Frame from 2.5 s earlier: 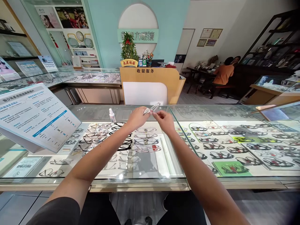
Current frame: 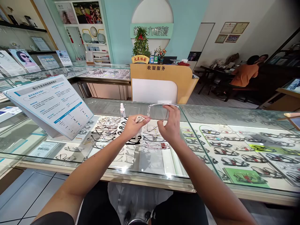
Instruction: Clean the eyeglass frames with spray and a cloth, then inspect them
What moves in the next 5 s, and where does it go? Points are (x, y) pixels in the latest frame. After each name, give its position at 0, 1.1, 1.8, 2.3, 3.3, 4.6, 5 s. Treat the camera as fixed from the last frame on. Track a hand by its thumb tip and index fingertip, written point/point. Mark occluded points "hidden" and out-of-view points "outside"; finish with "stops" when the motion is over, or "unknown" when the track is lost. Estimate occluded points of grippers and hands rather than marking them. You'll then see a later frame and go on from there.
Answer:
clear eyeglasses with red tag: (151, 112) (150, 110) (163, 106) (162, 106) (162, 106) (153, 111) (146, 116)
beige cleaning cloth: (139, 119) (139, 118) (129, 127) (127, 132) stops
small white spray bottle: (123, 111) (123, 111) (123, 111) (124, 108) (126, 102) (136, 115) (136, 115)
left hand: (151, 119)/(149, 119) (150, 118)/(149, 119) (135, 119)/(135, 115) (129, 112)/(127, 108) (131, 106)/(127, 100) (132, 101)/(139, 116) (137, 107)/(139, 117)
right hand: (161, 120)/(162, 107) (145, 124)/(145, 118) (157, 114)/(157, 110) (156, 115)/(156, 111) (156, 115)/(156, 111) (150, 121)/(148, 118) (146, 127)/(143, 125)

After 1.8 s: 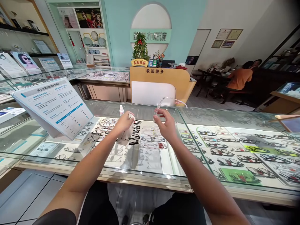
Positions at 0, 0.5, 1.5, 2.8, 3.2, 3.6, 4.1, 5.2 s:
clear eyeglasses with red tag: (160, 108) (159, 108) (159, 107) (150, 112) (144, 117) (143, 117) (149, 114) (151, 112)
small white spray bottle: (121, 111) (123, 109) (126, 104) (135, 116) (135, 116) (136, 116) (139, 120) (121, 110)
left hand: (134, 120)/(134, 116) (129, 113)/(127, 109) (130, 107)/(126, 102) (131, 103)/(137, 117) (136, 108)/(138, 118) (138, 110)/(137, 119) (144, 118)/(139, 124) (121, 113)/(121, 111)
right hand: (154, 115)/(155, 111) (154, 116)/(154, 112) (153, 116)/(154, 112) (147, 122)/(146, 119) (144, 127)/(141, 125) (143, 127)/(140, 125) (149, 121)/(145, 117) (151, 119)/(148, 115)

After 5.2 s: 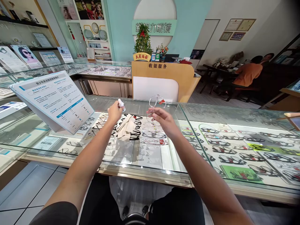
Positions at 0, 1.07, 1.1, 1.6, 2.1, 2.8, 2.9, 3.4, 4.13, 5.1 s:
beige cleaning cloth: (126, 127) (126, 127) (126, 127) (126, 127) (125, 127) (125, 126) (126, 123) (140, 116) (144, 112) (149, 119)
left hand: (122, 108)/(122, 106) (123, 110)/(123, 109) (123, 110)/(123, 109) (126, 108)/(125, 107) (126, 122)/(126, 121) (126, 119)/(125, 118) (127, 114)/(124, 114) (137, 106)/(135, 106) (143, 109)/(138, 111) (155, 119)/(153, 121)

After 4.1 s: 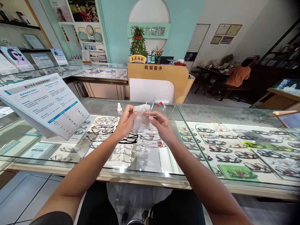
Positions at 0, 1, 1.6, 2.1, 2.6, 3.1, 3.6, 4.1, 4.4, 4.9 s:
clear eyeglasses with red tag: (149, 112) (149, 114) (149, 115) (149, 113) (151, 112) (146, 115) (143, 117) stops
beige cleaning cloth: (140, 117) (146, 124) (146, 126) (147, 126) (149, 126) (139, 121) (138, 121) (138, 123) (139, 124) (137, 125)
left hand: (140, 112)/(134, 114) (152, 122)/(150, 124) (147, 116)/(148, 120) (152, 125)/(150, 122) (148, 117)/(147, 125) (137, 107)/(139, 117) (137, 108)/(142, 113) (140, 112)/(141, 115) (144, 118)/(144, 116) (143, 113)/(139, 119)
right hand: (148, 116)/(145, 116) (148, 118)/(145, 114) (148, 118)/(141, 119) (150, 115)/(143, 116) (152, 114)/(147, 114) (145, 120)/(141, 122) (144, 122)/(140, 125) (144, 121)/(140, 125) (145, 121)/(141, 125) (141, 124)/(141, 130)

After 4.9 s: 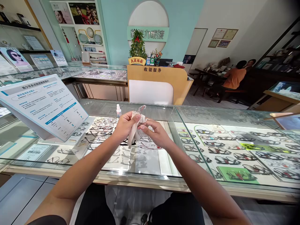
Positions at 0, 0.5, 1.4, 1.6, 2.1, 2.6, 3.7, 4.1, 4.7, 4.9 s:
clear eyeglasses with red tag: (141, 117) (142, 118) (140, 117) (151, 112) (145, 117) (147, 115) (161, 66) (163, 72) (162, 75) (161, 76)
beige cleaning cloth: (135, 127) (139, 127) (141, 122) (131, 117) (132, 116) (129, 115) (127, 79) (133, 83) stops
left hand: (142, 115)/(138, 120) (143, 117)/(143, 112) (135, 108)/(138, 115) (128, 103)/(131, 107) (146, 124)/(140, 105) (142, 119)/(133, 104) (153, 75)/(136, 53) (157, 80)/(141, 66) (154, 85)/(142, 67) (153, 85)/(142, 68)
right hand: (140, 126)/(140, 132) (143, 123)/(140, 128) (146, 120)/(142, 125) (153, 114)/(149, 119) (148, 119)/(148, 126) (154, 119)/(157, 110) (174, 81)/(188, 59) (175, 83)/(187, 65) (175, 86)/(186, 70) (175, 86)/(185, 71)

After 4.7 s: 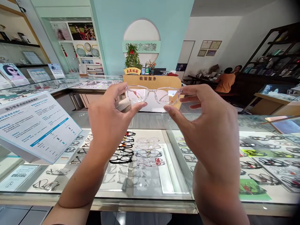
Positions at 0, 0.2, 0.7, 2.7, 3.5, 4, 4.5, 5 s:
clear eyeglasses with red tag: (152, 94) (152, 95) (154, 96) (157, 88) stops
beige cleaning cloth: (123, 104) (122, 104) (124, 105) hidden (126, 106) (126, 105) (128, 106) (128, 108)
right hand: (166, 106)/(176, 90) (166, 106)/(175, 91) (169, 107)/(177, 91) (170, 102)/(183, 83) (172, 102)/(182, 80) (172, 102)/(182, 81) (168, 103)/(179, 81) (168, 104)/(181, 86)

